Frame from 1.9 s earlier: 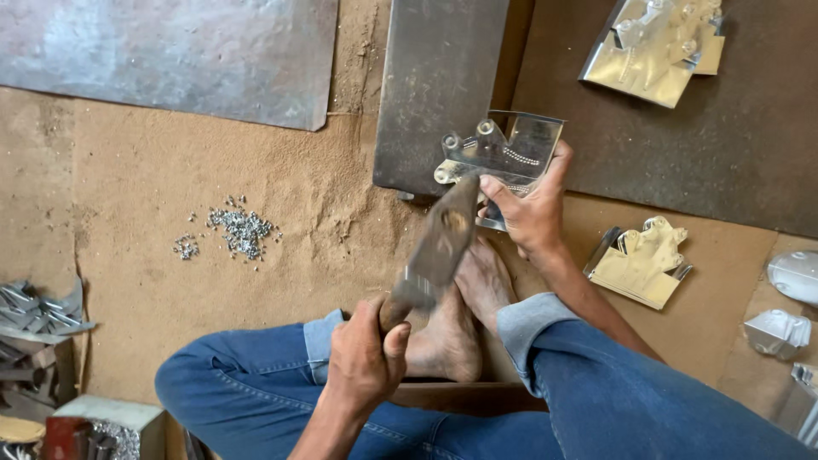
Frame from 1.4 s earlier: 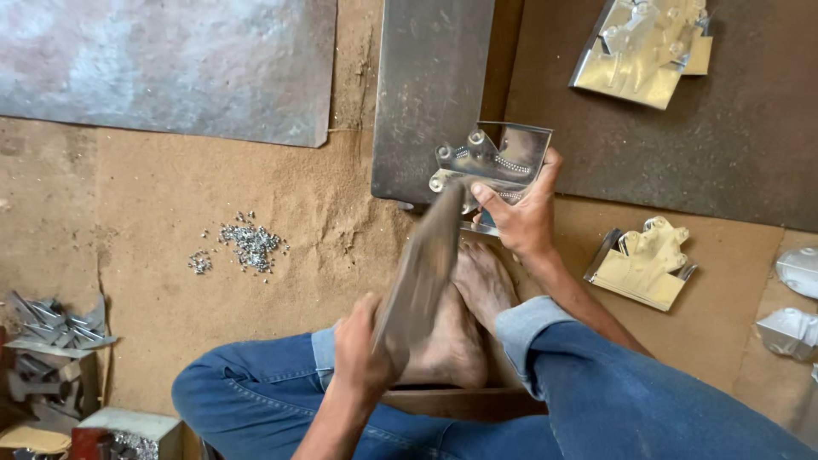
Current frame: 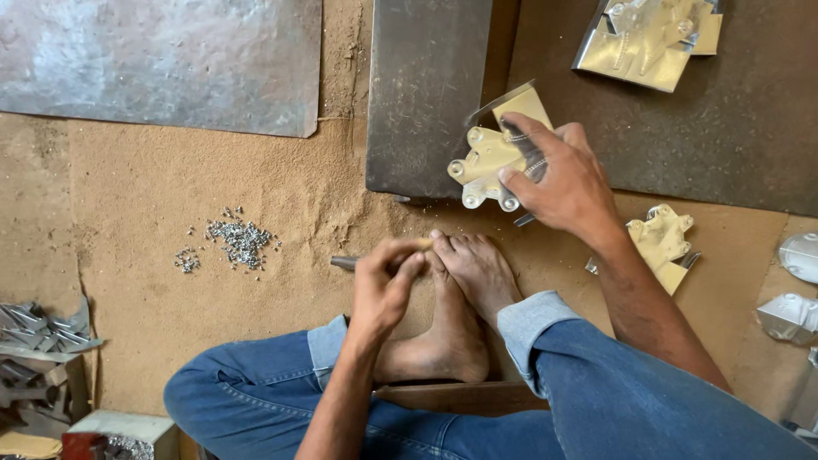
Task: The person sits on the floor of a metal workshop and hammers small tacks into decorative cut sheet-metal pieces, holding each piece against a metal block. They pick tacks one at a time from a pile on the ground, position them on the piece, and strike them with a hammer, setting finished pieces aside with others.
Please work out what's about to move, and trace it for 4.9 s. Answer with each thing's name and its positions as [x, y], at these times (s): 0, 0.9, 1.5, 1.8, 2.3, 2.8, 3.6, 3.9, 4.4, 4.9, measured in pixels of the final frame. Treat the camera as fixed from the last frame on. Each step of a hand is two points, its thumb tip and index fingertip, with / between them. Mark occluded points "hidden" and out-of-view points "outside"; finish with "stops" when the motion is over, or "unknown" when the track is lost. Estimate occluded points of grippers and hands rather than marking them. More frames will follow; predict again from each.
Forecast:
wooden-handled hammer: [348, 264] [348, 264] [348, 264] [348, 264] [401, 289] [410, 257] [351, 337] stops
decorative lobed sheet-metal piece: [505, 153] [509, 152] [525, 159] [506, 155] [491, 153] [493, 151] [492, 167] [496, 173] [510, 182] [487, 181]
left hand: [421, 260]/[426, 247] [418, 252]/[414, 231] [435, 182]/[429, 150] [432, 218]/[408, 181] [397, 353]/[393, 326] [393, 311]/[376, 303] [249, 220]/[230, 203] [247, 214]/[230, 198] [401, 215]/[389, 196] [389, 286]/[358, 252]
right hand: [506, 176]/[510, 115] [492, 169]/[524, 106] [505, 178]/[539, 114] [487, 178]/[517, 112] [474, 174]/[498, 108] [473, 175]/[489, 107] [478, 190]/[495, 127] [477, 196]/[494, 131] [494, 203]/[514, 135] [476, 207]/[487, 140]

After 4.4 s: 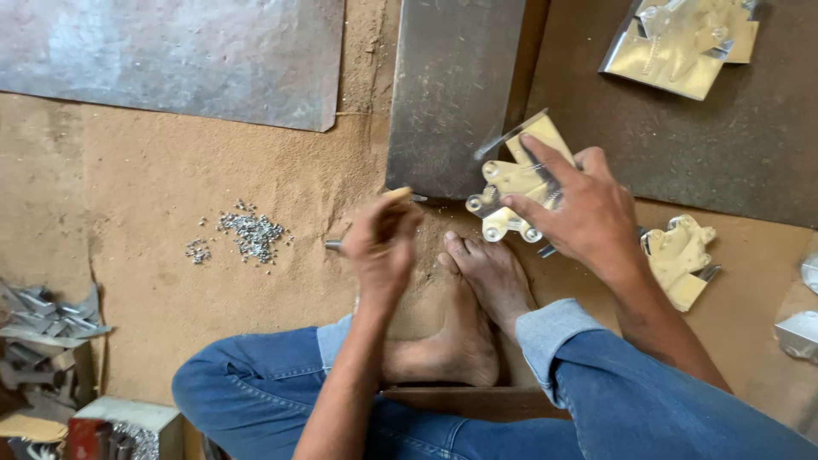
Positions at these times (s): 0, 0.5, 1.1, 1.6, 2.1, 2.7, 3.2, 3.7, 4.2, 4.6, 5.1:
wooden-handled hammer: [335, 247] [335, 247] [444, 275] [426, 248] [435, 258] [375, 304] [310, 352] [310, 352] [310, 352] [402, 290] [411, 272]
decorative lobed sheet-metal piece: [524, 185] [497, 183] [487, 170] [485, 173] [482, 172] [480, 177] [573, 168] [554, 151] [508, 147] [492, 141] [483, 144]
left hand: [412, 213]/[402, 193] [396, 284]/[367, 248] [414, 312]/[398, 290] [402, 298]/[386, 285] [406, 288]/[392, 272] [359, 346]/[364, 353] [241, 197]/[231, 185] [366, 202]/[346, 181] [397, 277]/[369, 238] [394, 352]/[398, 329] [383, 313]/[363, 299]
right hand: [507, 205]/[530, 138] [488, 208]/[503, 142] [487, 201]/[482, 137] [484, 199]/[482, 135] [476, 201]/[484, 137] [485, 205]/[494, 147] [594, 177]/[585, 168] [466, 262]/[462, 236] [511, 165]/[552, 124] [482, 155]/[523, 113] [479, 158]/[517, 123]

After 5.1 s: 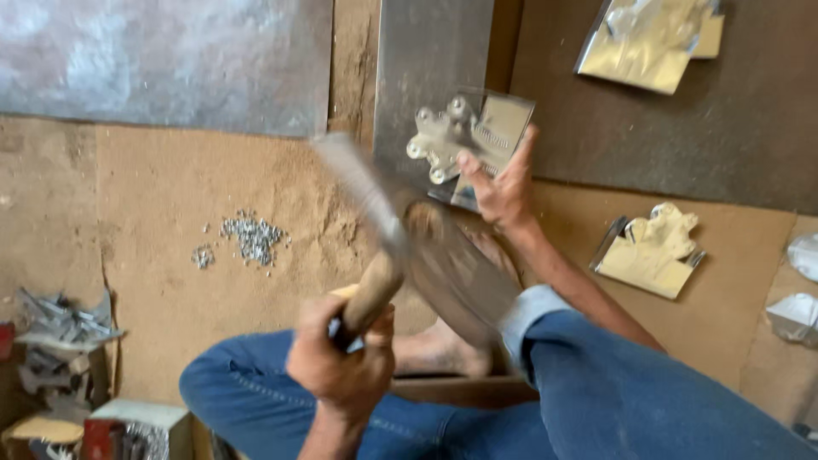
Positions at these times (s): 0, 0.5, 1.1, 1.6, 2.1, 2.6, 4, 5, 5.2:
wooden-handled hammer: [394, 262] [352, 290] [352, 290] [352, 290] [352, 290] [352, 290] [381, 227] [356, 316] [356, 316]
decorative lobed sheet-metal piece: [473, 144] [546, 108] [663, 19] stops
decorative lobed sheet-metal piece: [649, 250] [649, 250] [634, 251] [632, 252] [548, 128] [474, 121] [452, 136] [485, 174] [499, 174]
left hand: [373, 305]/[354, 292] [453, 278]/[438, 266] [391, 251]/[384, 236] [262, 241]/[251, 225] [258, 242]/[243, 235] [430, 167]/[409, 144] [370, 284]/[353, 274] [336, 232]/[316, 217] [422, 183]/[409, 156]
right hand: [466, 157]/[502, 122] [562, 121]/[591, 91] [600, 299]/[631, 216] [535, 258]/[538, 204] [523, 162]/[522, 125] [454, 148]/[483, 70] [435, 159]/[446, 90] [472, 191]/[494, 127] [482, 192]/[507, 125]

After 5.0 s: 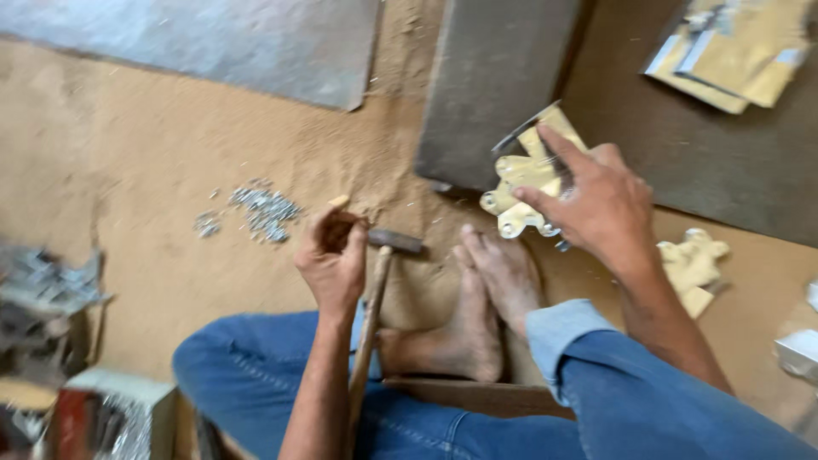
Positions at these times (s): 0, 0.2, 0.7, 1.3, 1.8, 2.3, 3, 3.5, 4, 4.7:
wooden-handled hammer: [372, 313] [372, 313] [382, 281] [432, 224] [450, 248] [389, 242] [379, 301] [379, 301] [379, 301] [446, 245]
decorative lobed sheet-metal piece: [534, 179] [550, 181] [506, 175] [503, 168] [508, 164] [496, 162] [550, 167] [571, 163] [567, 160] [539, 161]
left hand: [358, 220]/[340, 201] [464, 180]/[458, 149] [381, 317]/[363, 280] [415, 280]/[402, 279] [406, 291]/[393, 276] [371, 271]/[360, 256] [255, 230]/[241, 214] [354, 223]/[346, 208] [454, 211]/[430, 188] [428, 283]/[412, 263]
right hand: [517, 195]/[549, 128] [529, 198]/[565, 128] [491, 199]/[510, 128] [491, 200]/[504, 128] [493, 195]/[507, 123] [486, 176]/[498, 112] [581, 174]/[565, 163] [597, 174]/[590, 149] [555, 178]/[593, 144] [524, 174]/[569, 140]

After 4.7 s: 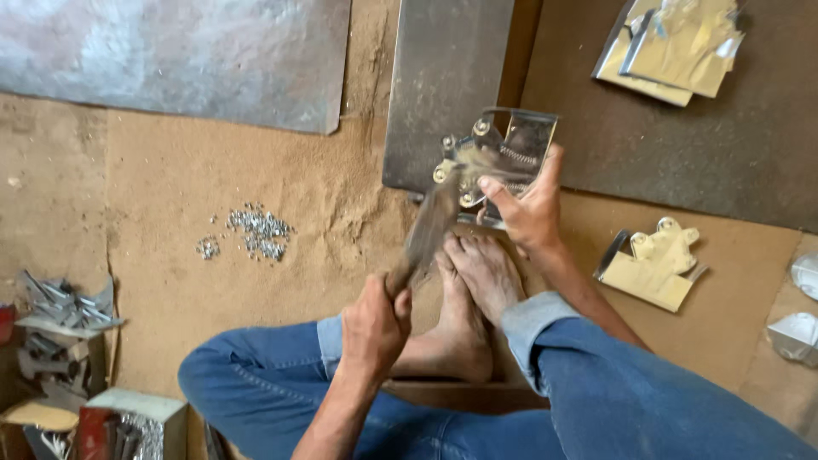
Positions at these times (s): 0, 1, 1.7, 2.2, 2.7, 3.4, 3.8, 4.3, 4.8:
wooden-handled hammer: [419, 249] [393, 273] [376, 338] [376, 338] [392, 314] [423, 266] [396, 368] [366, 294] [375, 285]
decorative lobed sheet-metal piece: [498, 164] [506, 157] [565, 163] [553, 153] [506, 144] [484, 148] [477, 152] [637, 38] [631, 44]
left hand: [404, 286]/[388, 268] [382, 319]/[369, 317] [286, 243]/[270, 236] [451, 179]/[448, 159] [431, 239]/[414, 197] [412, 291]/[396, 270] [404, 298]/[398, 282] [363, 322]/[354, 316] [265, 231]/[256, 221]
right hand: [486, 177]/[523, 142] [489, 179]/[533, 134] [545, 180]/[580, 147] [545, 166]/[574, 140] [501, 157]/[545, 119] [477, 160]/[518, 125] [472, 162]/[512, 126] [647, 93]/[686, 56] [612, 312]/[619, 238]

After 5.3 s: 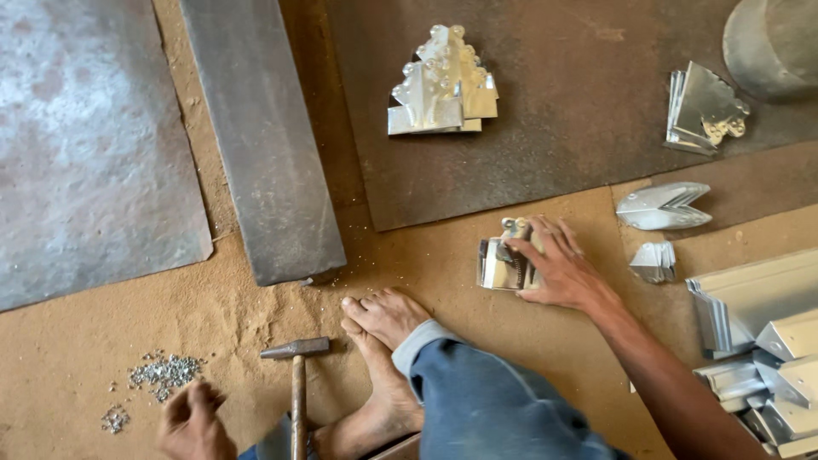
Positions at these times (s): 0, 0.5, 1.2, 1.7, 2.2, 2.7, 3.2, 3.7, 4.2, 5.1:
wooden-handled hammer: [298, 390] [298, 390] [317, 358] [329, 429] outside [313, 428] [313, 428] [313, 428] [331, 367] [298, 317]
decorative lobed sheet-metal piece: [506, 258] [411, 223] [347, 230] [347, 231] [346, 231] [365, 221] [391, 218] [363, 204] [338, 217] [338, 219]
left hand: [197, 385]/[196, 382] [320, 244]/[300, 250] [318, 419]/[311, 404] [321, 397]/[306, 387] [292, 390]/[266, 380] [271, 404]/[263, 400] [246, 333]/[222, 324] [334, 275]/[299, 249] [324, 429]/[314, 409] [304, 351]/[299, 353]
right hand: [524, 298]/[507, 239] [431, 212]/[431, 185] [349, 242]/[370, 198] [350, 243]/[370, 198] [348, 244]/[370, 202] [373, 231]/[391, 196] [398, 225]/[419, 190] [364, 217]/[392, 173] [340, 224]/[367, 180] [338, 225]/[371, 176]

